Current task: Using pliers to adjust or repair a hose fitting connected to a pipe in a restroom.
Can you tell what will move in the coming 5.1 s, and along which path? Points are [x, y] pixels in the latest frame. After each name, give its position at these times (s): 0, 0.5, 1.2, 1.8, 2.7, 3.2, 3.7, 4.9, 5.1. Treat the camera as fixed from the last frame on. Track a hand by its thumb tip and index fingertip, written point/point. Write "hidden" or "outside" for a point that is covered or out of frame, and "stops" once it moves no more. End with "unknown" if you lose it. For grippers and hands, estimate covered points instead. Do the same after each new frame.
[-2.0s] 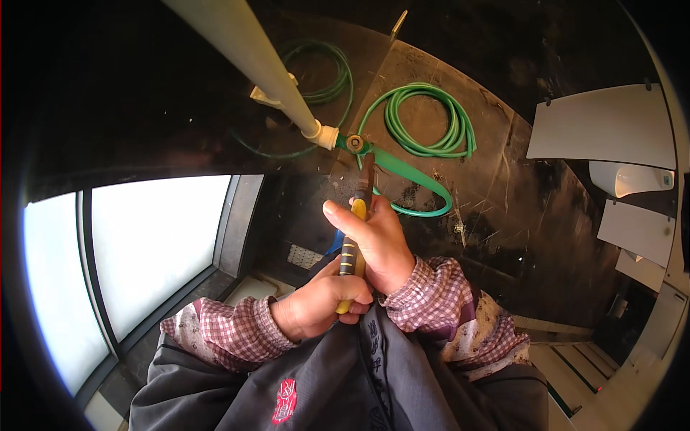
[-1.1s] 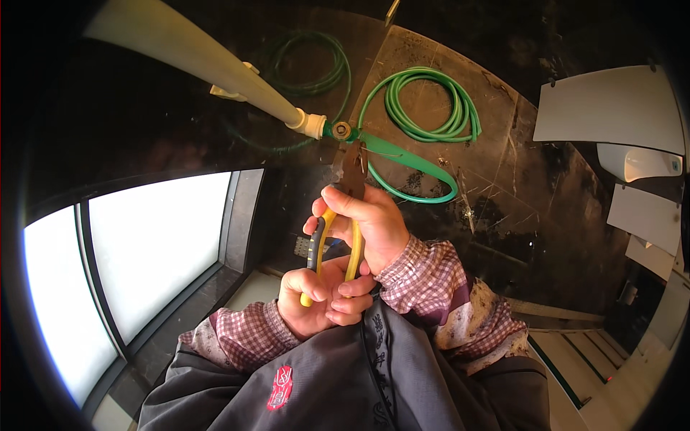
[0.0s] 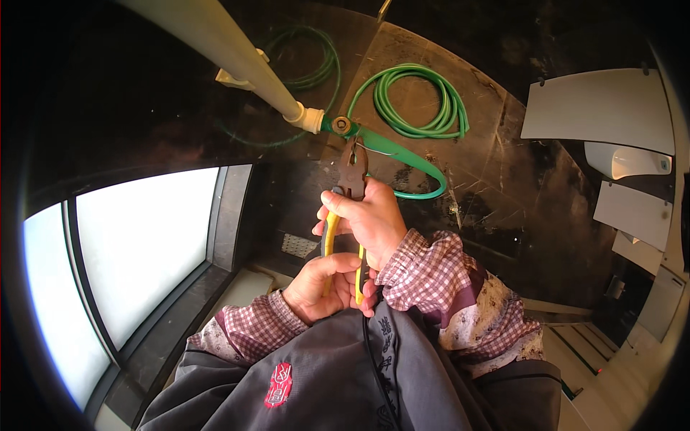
yellow-handled pliers: [348, 213] [381, 227] [366, 229] [354, 214] [356, 209] [363, 209] stops
left hand: [354, 259]/[375, 274] [381, 252]/[407, 280] [360, 268]/[357, 276] [310, 228]/[326, 252] [324, 235]/[349, 258] [339, 238]/[361, 263] [326, 232]/[344, 259] [380, 275]/[367, 254] [398, 291]/[364, 254]
right hand: [326, 193]/[331, 194] [364, 207]/[360, 201] [364, 259]/[343, 219] [359, 239]/[334, 201] [359, 206]/[341, 191] [363, 204]/[349, 194] [365, 231]/[346, 183] [353, 206]/[352, 204] [350, 208]/[350, 203]

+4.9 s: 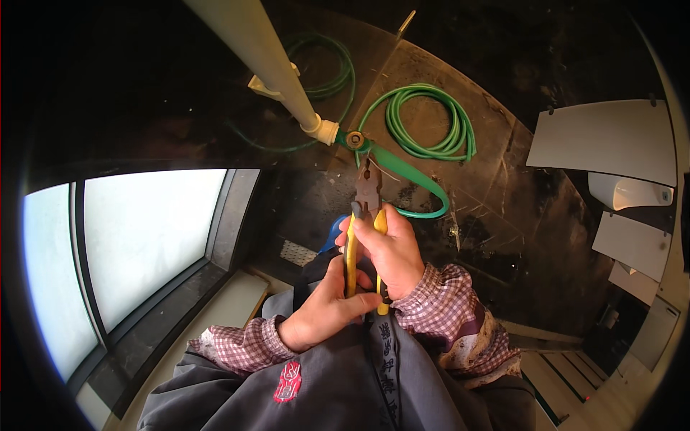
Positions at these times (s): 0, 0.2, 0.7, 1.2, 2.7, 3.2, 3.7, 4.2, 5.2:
yellow-handled pliers: [367, 224] [365, 223] [365, 226] [400, 237] [450, 202] [409, 233] [363, 222] stops
left hand: [377, 289]/[365, 267] [392, 305]/[362, 267] [392, 305]/[376, 267] [408, 297]/[405, 284] [452, 262]/[452, 246] [379, 285]/[368, 238] [310, 249]/[324, 223] [312, 252]/[327, 221] [331, 244]/[340, 222]
right hand: [356, 220]/[356, 218] [353, 221]/[353, 216] [354, 213]/[348, 197] [383, 228]/[386, 207] [467, 229]/[441, 197] [436, 264]/[394, 224] [374, 246]/[340, 213] [360, 214]/[338, 203] [366, 204]/[344, 209]

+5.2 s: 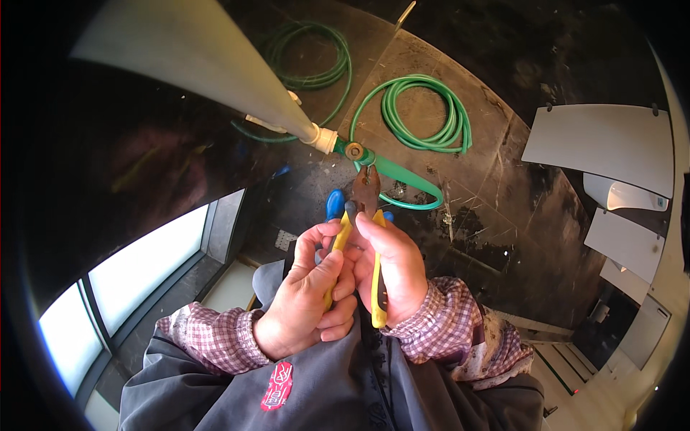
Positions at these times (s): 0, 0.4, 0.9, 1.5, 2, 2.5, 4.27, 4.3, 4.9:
yellow-handled pliers: [361, 232] [369, 237] [370, 237] [372, 220] [373, 211] [380, 209] [393, 242] [396, 244] [415, 283]
thin metal tie wire: [368, 163] [368, 163] [368, 163] hidden hidden hidden [387, 169] [389, 170] [396, 180]
left hand: [335, 252]/[343, 230] [351, 264]/[345, 235] [363, 283]/[350, 241] [356, 301]/[384, 269] [356, 310]/[393, 290] [354, 316]/[401, 296] [373, 165]/[372, 150] [374, 165]/[373, 151] [382, 169]/[384, 165]
right hand: [369, 213]/[346, 216] [363, 214]/[356, 226] [362, 210]/[357, 218] [357, 214]/[377, 204] [369, 225]/[389, 208] [375, 235]/[409, 209] [376, 258]/[414, 212] [380, 257]/[415, 216] [431, 300]/[420, 261]

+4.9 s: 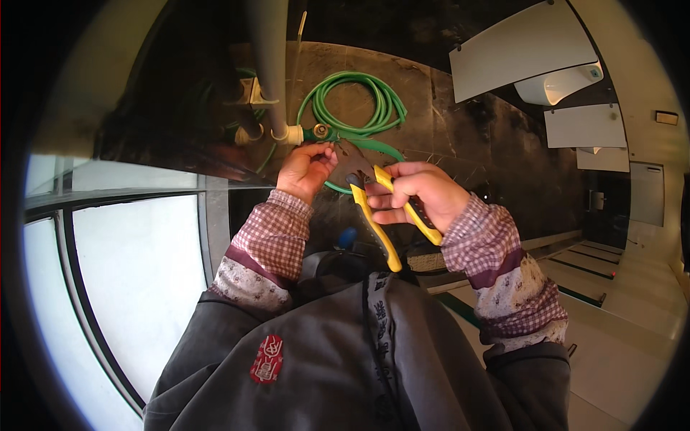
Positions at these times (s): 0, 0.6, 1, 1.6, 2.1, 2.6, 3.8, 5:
yellow-handled pliers: [377, 196] [385, 201] [394, 202] [356, 207] [291, 150] [282, 146] [367, 192] [382, 183]
thin metal tie wire: [335, 142] [331, 144] [332, 144] [321, 125] stops
left hand: [323, 142]/[324, 139] [321, 147]/[327, 129] [318, 148]/[321, 127] [352, 194]/[351, 191] [305, 145]/[291, 107] [298, 145]/[293, 109] [375, 214]/[369, 214] [372, 202]/[385, 212]
right hand: [394, 199]/[374, 181] [418, 216]/[375, 189] [412, 217]/[392, 192] [372, 223]/[368, 193] [318, 137]/[326, 126] [313, 146]/[318, 141] [398, 212]/[400, 221] [421, 199]/[395, 197]

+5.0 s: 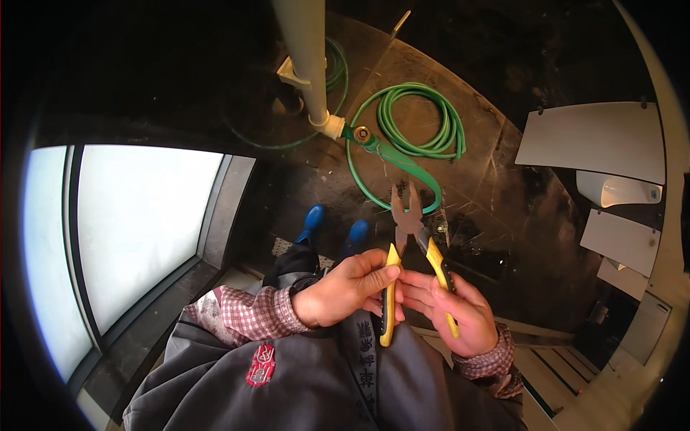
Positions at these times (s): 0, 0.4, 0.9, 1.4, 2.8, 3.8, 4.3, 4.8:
yellow-handled pliers: [413, 250] [401, 221] [390, 206] [385, 202] [406, 231] [389, 203] [389, 195] [388, 193]
left hand: [394, 266]/[402, 276] [380, 227]/[383, 232] [365, 207]/[369, 220] [362, 207]/[361, 215] [401, 195]/[413, 218] [371, 244]/[378, 211] [378, 230]/[390, 210] [384, 223]/[398, 211]
right hand: [441, 286]/[418, 269] [441, 243]/[406, 231] [417, 221]/[392, 216] [412, 210]/[394, 208] [391, 279]/[401, 252] [403, 245]/[397, 226] [401, 192]/[387, 194] [397, 187]/[382, 194]

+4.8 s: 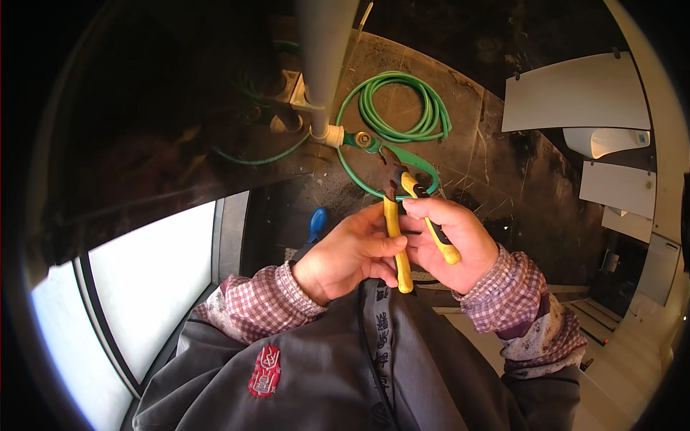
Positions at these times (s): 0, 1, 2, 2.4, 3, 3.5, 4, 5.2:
yellow-handled pliers: [404, 205] [402, 213] [405, 217] [417, 216] [415, 227] [402, 227] [407, 223] [404, 218]
left hand: [406, 238]/[415, 218] [417, 177]/[414, 188] [412, 169]/[417, 180] [418, 165]/[414, 179] [417, 214]/[415, 213] [396, 246]/[400, 214] [394, 235]/[396, 209] [400, 228]/[397, 205]
right hand: [414, 198]/[399, 208] [389, 236]/[393, 224] [417, 252]/[435, 206] [418, 222]/[421, 223] [428, 270]/[419, 243] [434, 277]/[430, 252] [437, 265]/[432, 243] [415, 245]/[408, 230]

